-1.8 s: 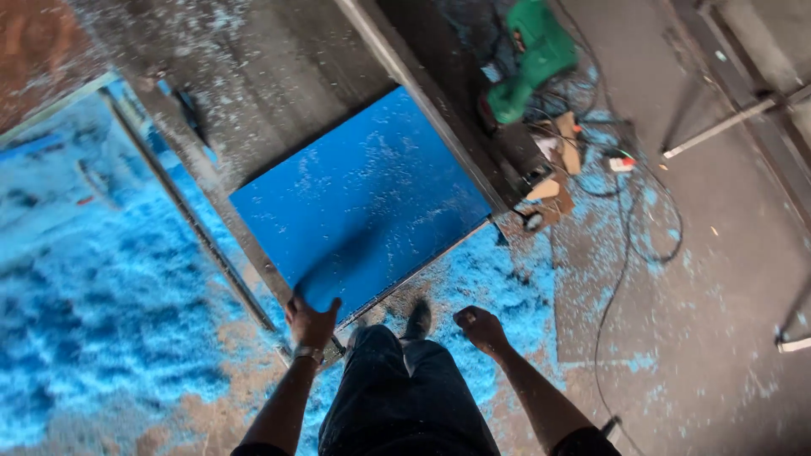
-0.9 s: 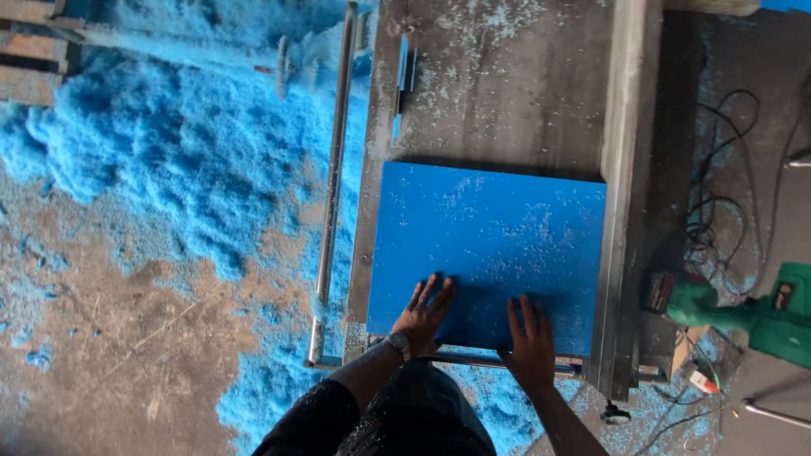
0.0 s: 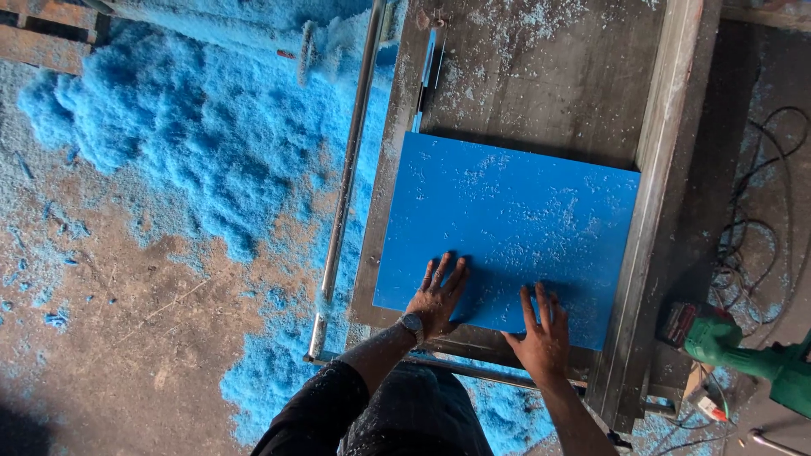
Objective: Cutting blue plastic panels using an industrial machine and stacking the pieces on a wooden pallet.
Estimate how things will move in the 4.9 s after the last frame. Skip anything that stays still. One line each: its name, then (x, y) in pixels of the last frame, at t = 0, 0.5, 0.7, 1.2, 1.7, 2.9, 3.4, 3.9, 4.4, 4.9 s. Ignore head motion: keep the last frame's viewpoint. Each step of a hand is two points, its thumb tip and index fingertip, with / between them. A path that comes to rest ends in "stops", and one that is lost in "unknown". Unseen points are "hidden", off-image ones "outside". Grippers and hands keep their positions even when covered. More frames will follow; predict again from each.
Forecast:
blue plastic panel: (509, 236) (517, 240) (521, 239) (525, 231) (516, 219) (522, 210) (526, 212) (526, 206) (532, 191) (523, 178)
left hand: (457, 320)/(466, 271) (462, 324)/(472, 271) (467, 323)/(475, 269) (471, 313)/(478, 258) (473, 308)/(479, 251) (477, 296)/(483, 239) (474, 295)/(483, 239) (472, 287)/(479, 230) (471, 273)/(478, 214) (467, 264)/(473, 202)
right hand: (504, 329)/(523, 290) (496, 325)/(520, 285) (495, 324)/(521, 284) (497, 316)/(522, 277) (498, 310)/(525, 269) (500, 300)/(528, 259) (504, 298)/(529, 256) (502, 290)/(526, 246) (503, 276)/(528, 232) (497, 268)/(522, 222)

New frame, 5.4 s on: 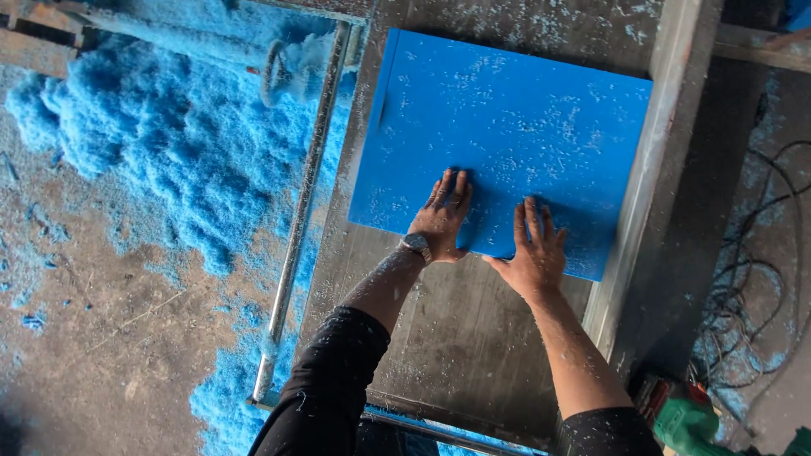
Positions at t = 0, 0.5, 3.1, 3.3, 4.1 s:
blue plastic panel: (501, 152) (514, 138) outside stops
left hand: (460, 251)/(469, 183) (469, 242)/(479, 172) outside outside (5, 247)/(21, 237)

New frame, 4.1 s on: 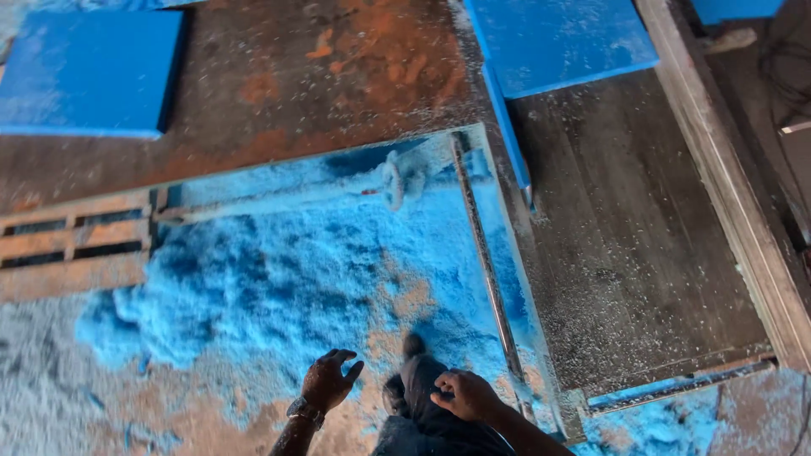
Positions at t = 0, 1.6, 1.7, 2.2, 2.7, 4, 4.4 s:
blue plastic panel: (560, 35) (560, 35) (560, 35) (560, 35) (546, 33) (335, 77) (266, 93)
thin blue plastic strip: (506, 127) outside hidden hidden hidden hidden hidden
left hand: (362, 366)/(355, 358) outside outside outside outside (197, 69)/(210, 95) (78, 43)/(96, 76)
right hand: (435, 400)/(440, 387) (392, 194)/(390, 208) (396, 157)/(399, 173) (460, 36)/(482, 54) (498, 15)/(502, 47) (250, 115)/(257, 136) (234, 109)/(245, 109)

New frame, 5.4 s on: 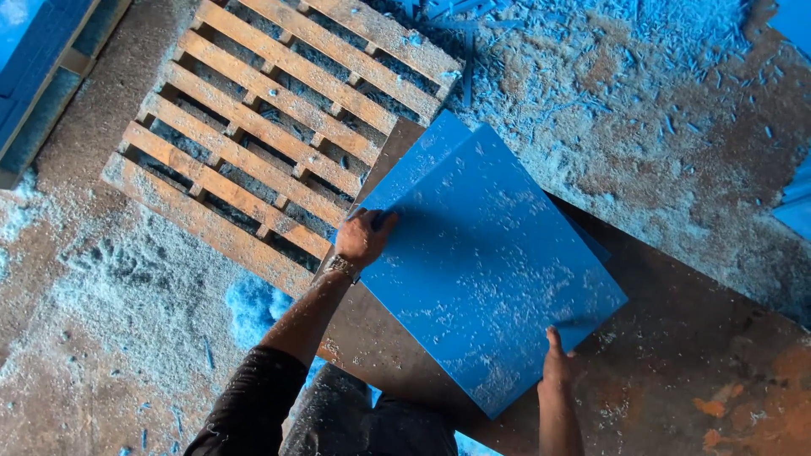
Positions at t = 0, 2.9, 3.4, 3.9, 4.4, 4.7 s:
blue plastic panel: (484, 266) outside outside outside outside outside
blue plastic panel: (424, 155) outside outside outside hidden hidden
left hand: (396, 222)/(388, 222) outside outside outside outside outside
right hand: (552, 333)/(557, 351) outside outside outside outside outside

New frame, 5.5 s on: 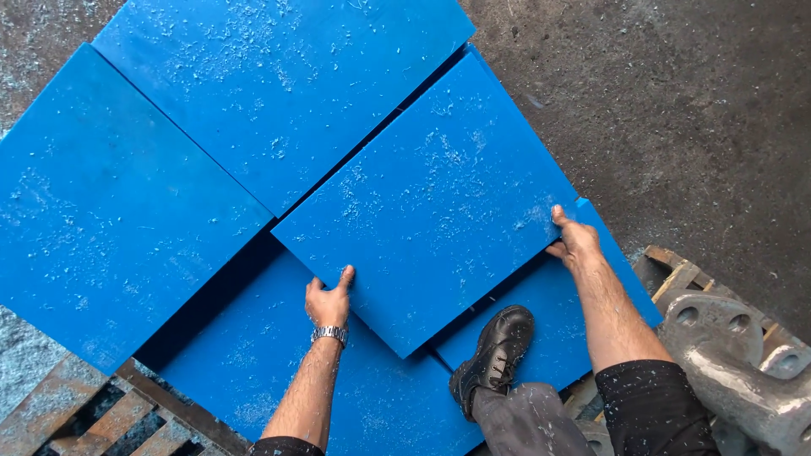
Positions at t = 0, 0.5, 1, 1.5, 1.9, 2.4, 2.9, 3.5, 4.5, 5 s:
blue plastic panel: (428, 203) (433, 185) (438, 194) (448, 190) (445, 187) (441, 202) stops
blue plastic panel: (279, 76) (279, 76) (279, 76) (279, 76) (279, 76) (279, 76) (292, 39) (259, 127) stops
blue plastic panel: (114, 209) (114, 209) (114, 209) (114, 209) (114, 209) (114, 209) (114, 209) (114, 209) (161, 206) (166, 181)
left hand: (352, 269)/(332, 281) (360, 262)/(337, 268) (348, 266)/(328, 262) (349, 259)/(325, 258) (348, 259)/(328, 256) (230, 150)/(184, 121) (237, 139)/(204, 103) (228, 142)/(199, 108) outside (44, 376)/(46, 360)
right hand: (557, 204)/(567, 220) (554, 164)/(592, 149) (521, 174)/(554, 165) (530, 164)/(557, 156) (524, 165)/(554, 151) (482, 70)/(509, 50) outside (384, 27)/(411, 2) (276, 170)/(287, 133) (285, 343)/(312, 319)

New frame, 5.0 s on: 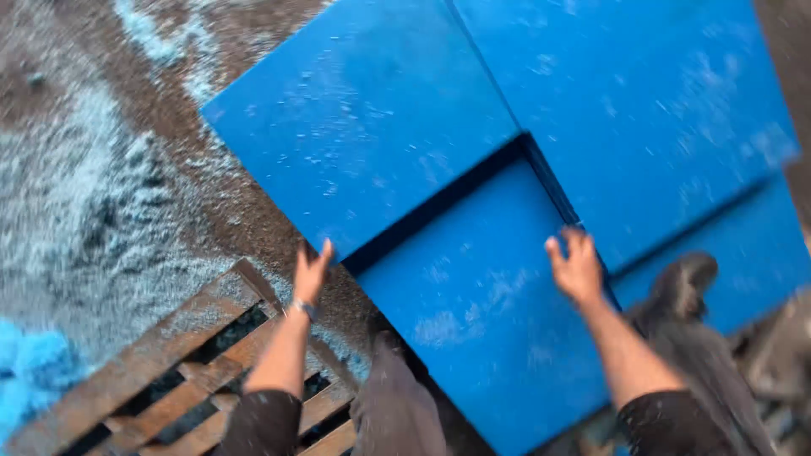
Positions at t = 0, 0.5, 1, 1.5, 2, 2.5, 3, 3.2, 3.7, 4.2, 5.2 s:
blue plastic panel: (741, 260) (741, 260) (741, 260) (724, 265) (723, 257) (691, 256) (697, 253) (699, 255) (690, 254) (717, 254) (743, 252)
left hand: (331, 245)/(294, 244) outside/(345, 453) (504, 428)/(484, 421) (606, 373)/(561, 346) (607, 369)/(566, 341) (604, 369)/(568, 340) (607, 369)/(571, 341) (622, 365)/(586, 337) (777, 219)/(785, 164) (777, 207)/(789, 152) (787, 197)/(794, 147)
right hand: (550, 239)/(566, 223) outside (727, 424)/(718, 427) (718, 283)/(757, 245) (692, 295)/(722, 245) (804, 279)/(793, 288) (804, 292)/(794, 296) outside/(805, 293) outside outside outside

